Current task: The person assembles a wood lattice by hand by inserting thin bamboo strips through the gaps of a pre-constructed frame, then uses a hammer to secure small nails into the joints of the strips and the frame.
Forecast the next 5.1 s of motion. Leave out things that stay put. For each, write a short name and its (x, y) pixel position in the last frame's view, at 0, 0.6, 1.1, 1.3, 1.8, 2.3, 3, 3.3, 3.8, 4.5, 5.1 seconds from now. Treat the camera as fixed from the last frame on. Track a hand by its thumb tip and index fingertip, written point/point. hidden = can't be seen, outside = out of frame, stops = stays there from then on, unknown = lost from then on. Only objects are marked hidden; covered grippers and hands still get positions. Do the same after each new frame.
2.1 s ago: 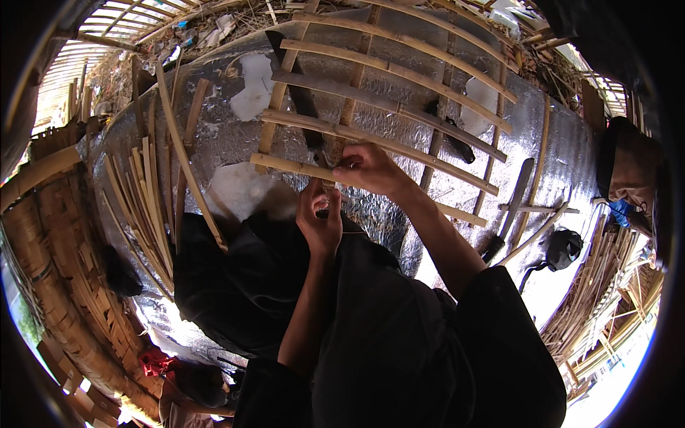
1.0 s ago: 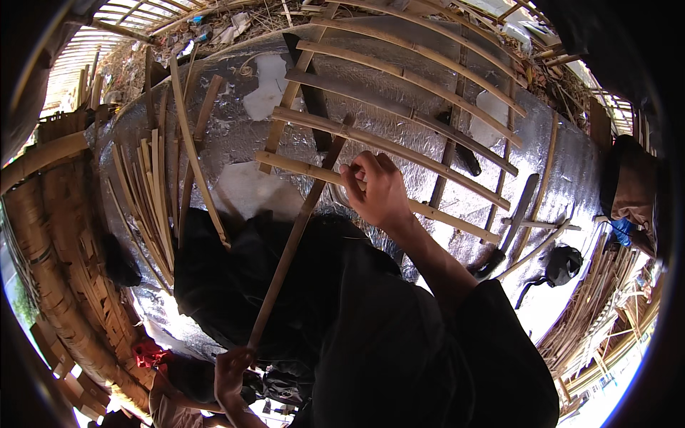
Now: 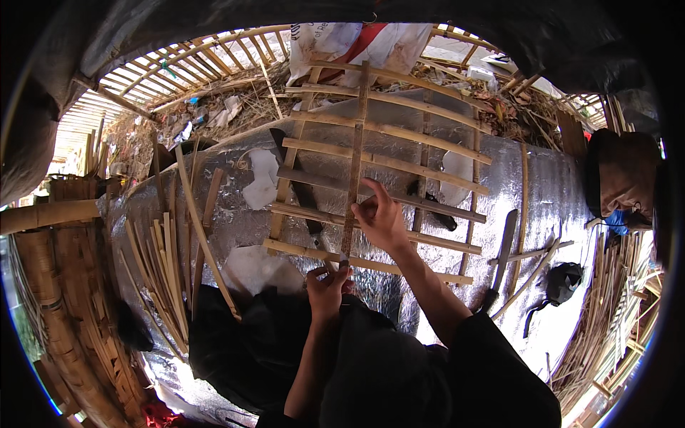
left hand: (343, 268)/(331, 267) (346, 270)/(342, 273) (346, 269)/(351, 273) (345, 269)/(350, 272) (345, 269)/(348, 270) (345, 269)/(347, 270) (344, 269)/(347, 269) (344, 268)/(347, 272) (345, 267)/(349, 274) (347, 265)/(336, 279) (341, 272)/(327, 271)
right hand: (353, 206)/(364, 180) (352, 208)/(361, 180) (353, 207)/(362, 181) (354, 209)/(361, 184) (354, 208)/(359, 183) (352, 208)/(359, 183) (354, 209)/(361, 184) (354, 209)/(361, 183) (353, 209)/(361, 184) (358, 207)/(369, 219) (355, 206)/(366, 219)

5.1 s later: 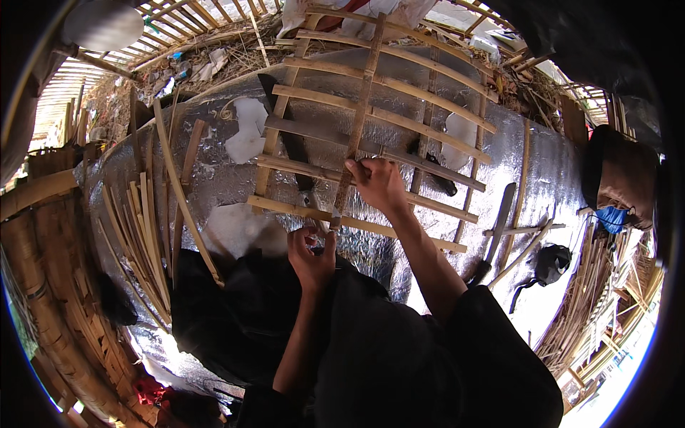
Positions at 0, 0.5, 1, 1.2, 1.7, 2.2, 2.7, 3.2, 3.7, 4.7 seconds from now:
brown bamboo strip with a node: (360, 118) (359, 114) (360, 116) (360, 114) (360, 113) (363, 107) (344, 201) (355, 211) (355, 208) (317, 131)
left hand: (331, 235)/(316, 233) (334, 226)/(312, 220) (343, 235)/(311, 223) (341, 235)/(309, 219) (342, 237)/(309, 219) (279, 225)/(266, 221) (273, 178)/(266, 145) (297, 180)/(294, 154) (294, 177)/(278, 145) (307, 185)/(309, 171)
right hand: (349, 164)/(360, 178) (345, 170)/(353, 175) (347, 166)/(358, 181) (345, 168)/(359, 179) (347, 168)/(356, 177) (365, 179)/(365, 174) (406, 286)/(404, 282) (405, 299)/(404, 291) (418, 300)/(414, 293) (373, 230)/(365, 224)

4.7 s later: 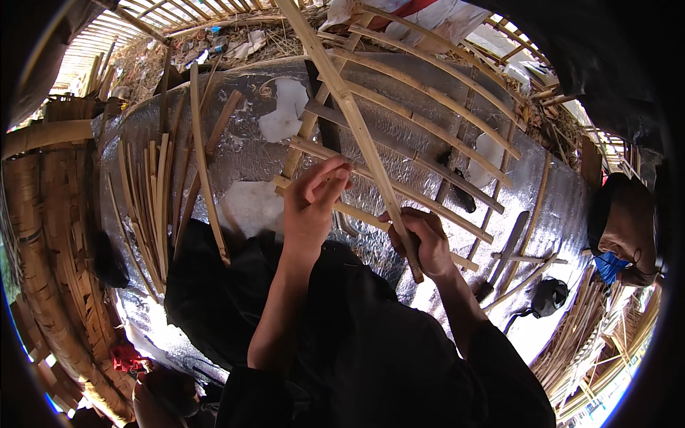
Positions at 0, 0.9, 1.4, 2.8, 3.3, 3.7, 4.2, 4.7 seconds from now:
brown bamboo strip with a node: (355, 123) (293, 115) (296, 117) (195, 147) (202, 159) stops
left hand: (343, 171)/(345, 159) (333, 168)/(345, 155) (339, 170)/(346, 155) (225, 196)/(220, 184) (164, 211)/(153, 212) (166, 209)/(159, 206) (157, 216)/(152, 212) (140, 197)/(140, 196)
right hand: (395, 229)/(388, 222) (360, 222)/(370, 197) (358, 226)/(370, 205) (351, 236)/(354, 222) (334, 270)/(337, 264) (327, 269)/(333, 264) (328, 263)/(337, 261) (320, 265)/(330, 267)

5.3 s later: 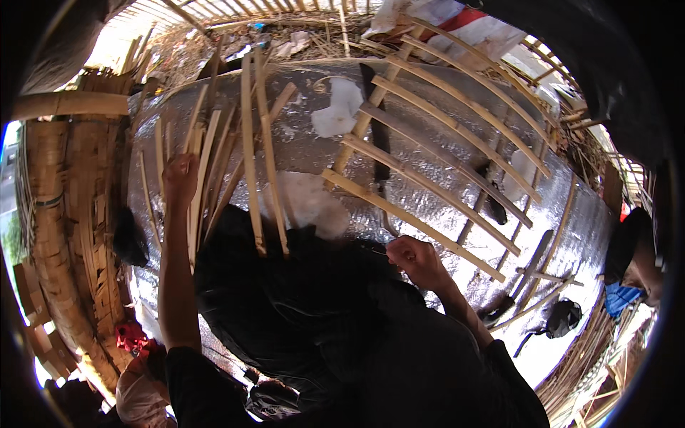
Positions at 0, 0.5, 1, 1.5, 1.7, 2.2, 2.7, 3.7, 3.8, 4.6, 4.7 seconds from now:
pale wide bamboo strip: (534, 306) (534, 306) (532, 305) (555, 296) (549, 303) (531, 312) (531, 312) (527, 312) (526, 312) (542, 224) (528, 204)
thin greyish bamboo strip: (550, 277) (550, 277) (550, 277) (550, 277) (550, 277) (559, 270) (564, 274) (570, 255) stops
left hand: (194, 158)/(190, 155) (239, 159)/(234, 151) (248, 152)/(244, 142) (276, 148)/(272, 138) (269, 153)/(267, 145) (272, 154)/(269, 145) (272, 159)/(268, 151) (279, 165)/(278, 156) (273, 166)/(271, 158) (388, 207)/(389, 199) (423, 234)/(422, 226)
right hand: (390, 252)/(391, 250) (531, 286)/(544, 286) (528, 300)/(529, 298) (562, 279)/(558, 276) (558, 296)/(555, 294) (540, 260)/(532, 269) (546, 273)/(539, 276) (552, 286)/(551, 295) (549, 291)/(553, 302) (553, 216)/(550, 205) (541, 196)/(536, 183)

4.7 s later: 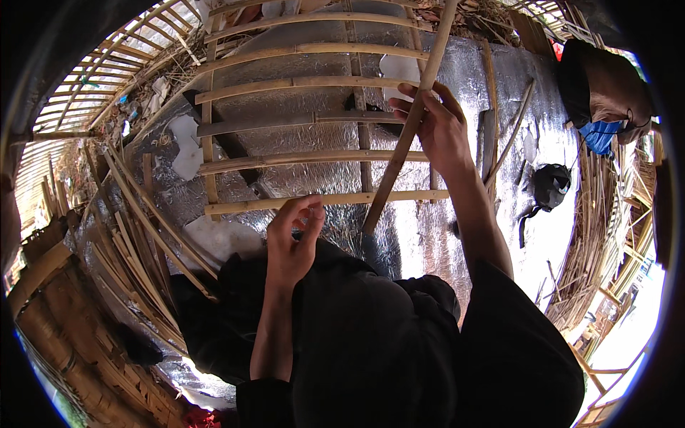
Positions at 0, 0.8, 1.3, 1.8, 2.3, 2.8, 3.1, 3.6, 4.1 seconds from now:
pale wide bamboo strip: (415, 112) (326, 111) (294, 99) (291, 106) (289, 96) (461, 89) (485, 143) (477, 148) (477, 148)
thin greyish bamboo strip: (513, 132) (513, 132) (513, 132) (513, 132) (513, 132) (513, 132) (513, 132) (536, 124) (290, 95)
left hand: (318, 210)/(317, 200) (316, 231)/(321, 233) (301, 205)/(303, 204) (280, 211)/(285, 220) (290, 207)/(284, 213) (266, 222)/(266, 225) (252, 222)/(252, 226) (248, 230)/(251, 234) (286, 218)/(300, 219)
right hand: (434, 91)/(423, 81) (330, 119)/(331, 108) (306, 135)/(300, 142) (291, 141)/(296, 139) (291, 138)/(301, 136) (454, 129)/(449, 127) (478, 171)/(476, 178) (514, 143)/(510, 144) (297, 140)/(301, 145)

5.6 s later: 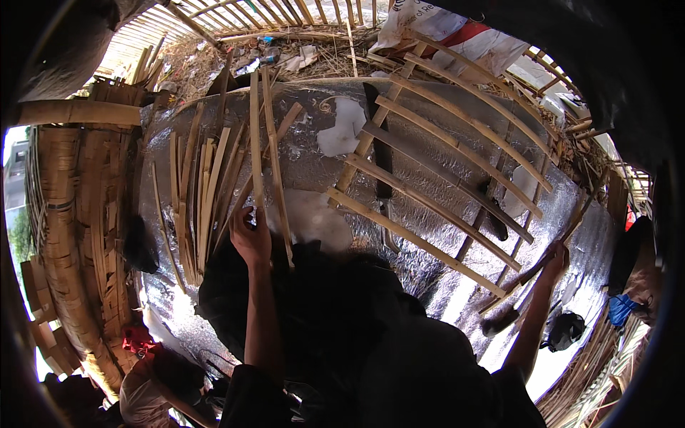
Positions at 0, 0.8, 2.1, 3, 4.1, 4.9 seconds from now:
brown bamboo strip with a node: (256, 160) (256, 160) (296, 160) (445, 144) (462, 147) (456, 144)
thin greyish bamboo strip: (562, 240) (550, 275) stops
left hand: (264, 209)/(256, 209) (229, 199)/(219, 196) (303, 203)/(306, 199) (395, 245)/(394, 250) (397, 244)/(398, 245) (395, 242)/(398, 244)
right hand: (561, 245)/(555, 243) (531, 284)/(533, 292) (539, 264)/(546, 263) (418, 194)/(421, 191) (435, 197)/(438, 199) (430, 195)/(430, 197)

